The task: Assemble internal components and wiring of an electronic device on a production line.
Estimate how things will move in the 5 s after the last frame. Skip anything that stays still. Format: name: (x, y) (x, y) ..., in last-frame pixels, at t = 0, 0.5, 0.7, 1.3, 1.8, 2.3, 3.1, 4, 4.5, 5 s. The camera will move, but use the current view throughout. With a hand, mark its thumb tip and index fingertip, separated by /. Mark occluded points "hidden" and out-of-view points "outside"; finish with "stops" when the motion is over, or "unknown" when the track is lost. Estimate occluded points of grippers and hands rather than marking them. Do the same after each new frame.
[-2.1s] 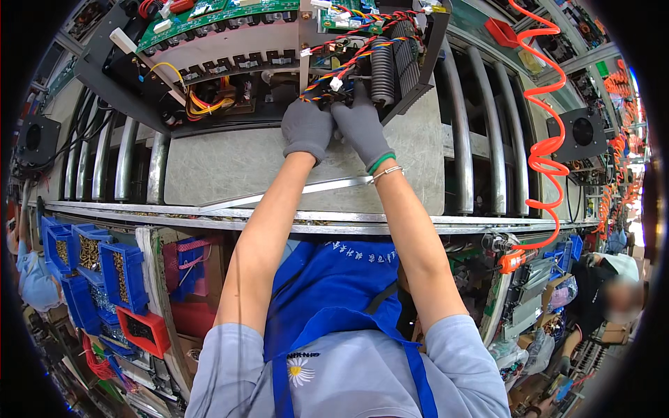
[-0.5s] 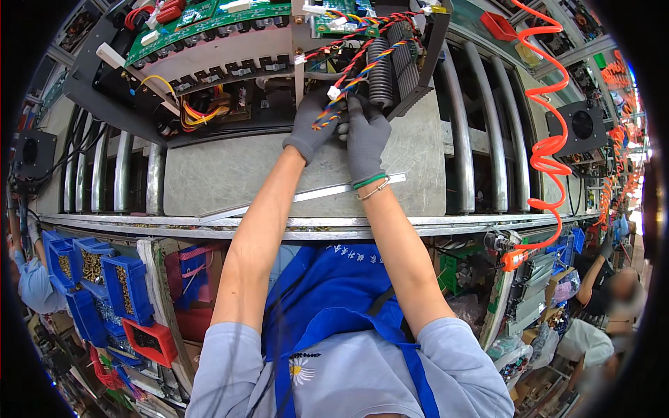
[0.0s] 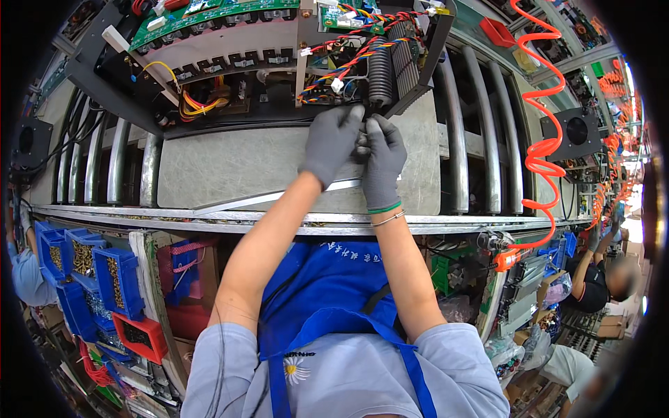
small green circuit board with red coiled lead: hidden hidden hidden hidden hidden hidden hidden (553, 388) (431, 234) (304, 125)
black cable with small white plug: (366, 115) (358, 113) (355, 112) (363, 106) (368, 109) hidden hidden hidden hidden (352, 119)
left hand: (360, 111)/(356, 118) (353, 82)/(345, 78) (359, 94)/(351, 97) (363, 90)/(350, 90) (358, 97)/(351, 97) (365, 117)/(354, 116) (336, 91)/(329, 97) (343, 89)/(339, 96) (362, 118)/(373, 135) (288, 130)/(310, 120)
right hand: (374, 122)/(372, 118) (361, 122)/(357, 117) (358, 120)/(351, 122) (357, 107)/(361, 114) (358, 117)/(367, 120) (356, 130)/(364, 130) (522, 309)/(523, 305) (562, 392)/(559, 387) (460, 220)/(440, 201) (358, 126)/(366, 114)

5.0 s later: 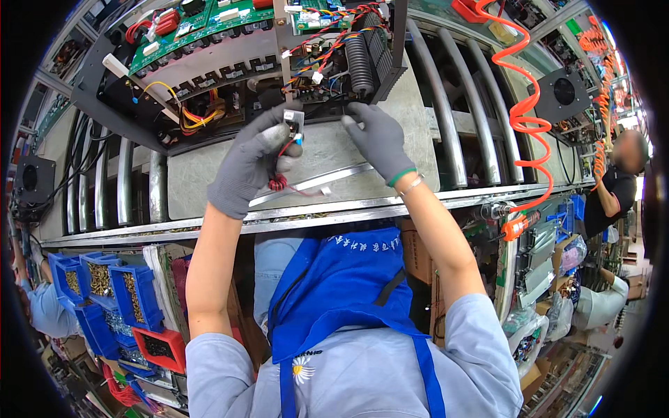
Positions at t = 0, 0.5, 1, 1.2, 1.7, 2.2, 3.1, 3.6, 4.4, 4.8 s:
small green circuit board with red coiled lead: (294, 121) (307, 122) (314, 120) (316, 120) (329, 119) (328, 119) (341, 119) (338, 120) (332, 124) hidden
left hand: (280, 127)/(299, 117) (317, 125)/(303, 106) (324, 121)/(321, 119) (325, 127)/(315, 124) (332, 118)/(327, 117) (332, 121)/(327, 119) (337, 145)/(321, 123) (353, 153)/(341, 118) (275, 156)/(278, 150) (281, 148)/(285, 140)
right hand: (346, 118)/(352, 106) (340, 109)/(333, 113) (337, 110)/(334, 114) (338, 110)/(334, 113) (339, 107)/(336, 108) (337, 107)/(338, 111) (357, 107)/(350, 109) (377, 99)/(357, 99) (341, 137)/(351, 109) (319, 151)/(315, 149)

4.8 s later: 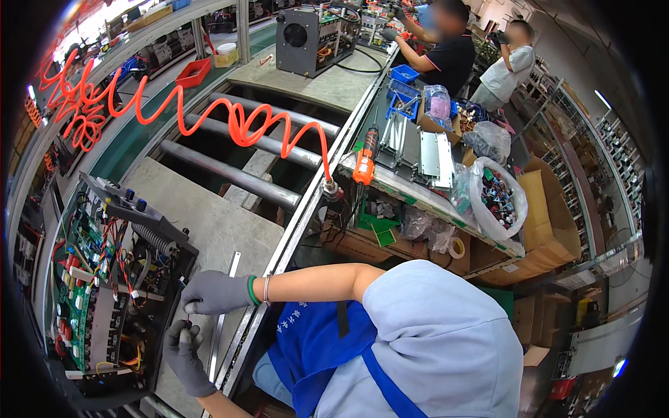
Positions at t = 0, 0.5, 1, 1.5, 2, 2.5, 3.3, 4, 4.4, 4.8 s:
small green circuit board with red coiled lead: hidden hidden hidden (184, 291) (184, 291) (184, 291) (182, 293) (184, 294) (172, 281) (177, 288)
left hand: (180, 329)/(179, 321) (175, 321)/(171, 311) (182, 323)/(178, 309) (198, 321)/(169, 316) (196, 322)/(170, 314) unknown
right hand: (192, 311)/(192, 309) (187, 320)/(182, 315) (189, 320)/(184, 318) (181, 268)/(178, 267) (169, 261)/(164, 261) (173, 264)/(168, 263) (181, 277)/(175, 266) (172, 283)/(185, 286) (174, 265)/(171, 270) (189, 282)/(187, 273)

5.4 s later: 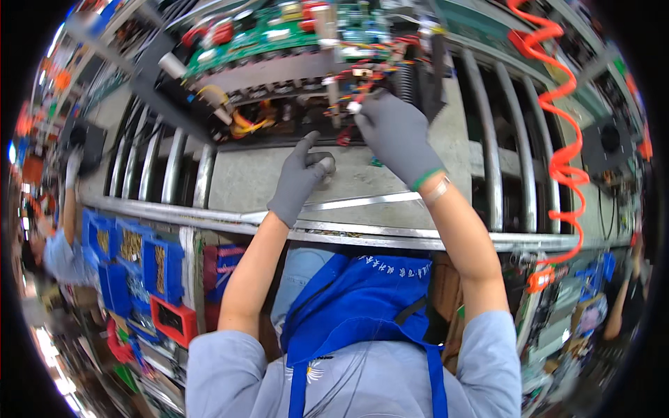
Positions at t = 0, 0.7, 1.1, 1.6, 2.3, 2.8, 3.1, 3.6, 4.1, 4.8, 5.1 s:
yellow-green ground wire: hidden hidden (365, 114) (368, 138) (372, 145) (373, 142) (417, 118) (411, 112) (376, 125) (355, 127) (362, 132)
left hand: (330, 162)/(319, 137) (206, 243)/(193, 229) (352, 163)/(346, 137) (368, 184)/(361, 177) (176, 270)/(173, 265) (176, 275)/(175, 273) (156, 270)/(156, 268) (211, 115)/(210, 109) (231, 110)/(226, 108) (321, 186)/(321, 181) (329, 185)/(335, 177)
right hand: (365, 118)/(369, 115) (383, 93)/(382, 95) (376, 114)/(363, 126) (379, 172)/(378, 163) (373, 176)/(366, 171) (378, 173)/(370, 166) (447, 150)/(434, 140) (458, 146)/(442, 136) (387, 155)/(382, 148) (350, 159)/(344, 155) (347, 165)/(342, 162)

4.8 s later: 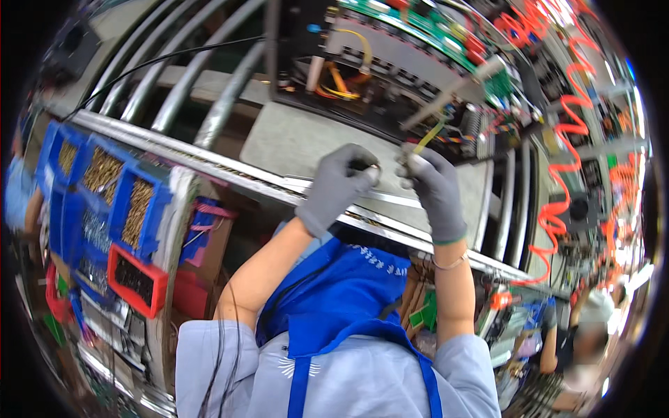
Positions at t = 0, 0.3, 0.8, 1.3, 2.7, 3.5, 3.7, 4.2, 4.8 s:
small green circuit board with red coiled lead: (432, 171) (432, 171) (432, 171) (432, 171) (425, 160) (421, 159) stops
yellow-green ground wire: (431, 134) (433, 140) (425, 142) (425, 147) (407, 121) (396, 137) (399, 145) (401, 144) (395, 140)
left hand: (377, 171)/(375, 166) (382, 173)/(384, 167) (386, 174)/(386, 166) (397, 179)/(403, 170) (409, 145)/(411, 142) (404, 161)/(406, 164) stops
right hand: (418, 159)/(406, 151) (411, 162)/(401, 157) (405, 167)/(398, 160) (423, 179)/(418, 170) (436, 154)/(429, 157) (425, 158)/(424, 166) stops

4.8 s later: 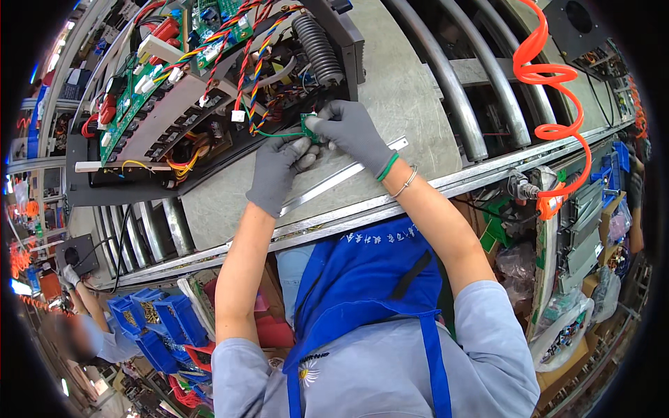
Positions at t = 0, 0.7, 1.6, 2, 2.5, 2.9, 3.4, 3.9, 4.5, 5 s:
small green circuit board with red coiled lead: (309, 126) hidden (312, 124) (312, 124) (312, 125) (308, 125) (310, 126) (305, 120) (312, 123) (313, 112)
yellow-green ground wire: (273, 135) (273, 134) (277, 137) (276, 142) (280, 144) (265, 144) (265, 146) (263, 139) (288, 127) hidden
twisted multicolour wire harness: (258, 71) (258, 71) (258, 71) (258, 71) (258, 71) (258, 71) (258, 71) (258, 71) (258, 71) (297, 72)
left hand: (304, 140)/(308, 134) (305, 139)/(307, 131) (315, 139)/(308, 128) (314, 144)/(304, 133) (311, 145)/(306, 137) (302, 145)/(305, 141) (303, 144)/(302, 134) (308, 140)/(313, 136) (322, 139)/(322, 101) (327, 127)/(324, 99)

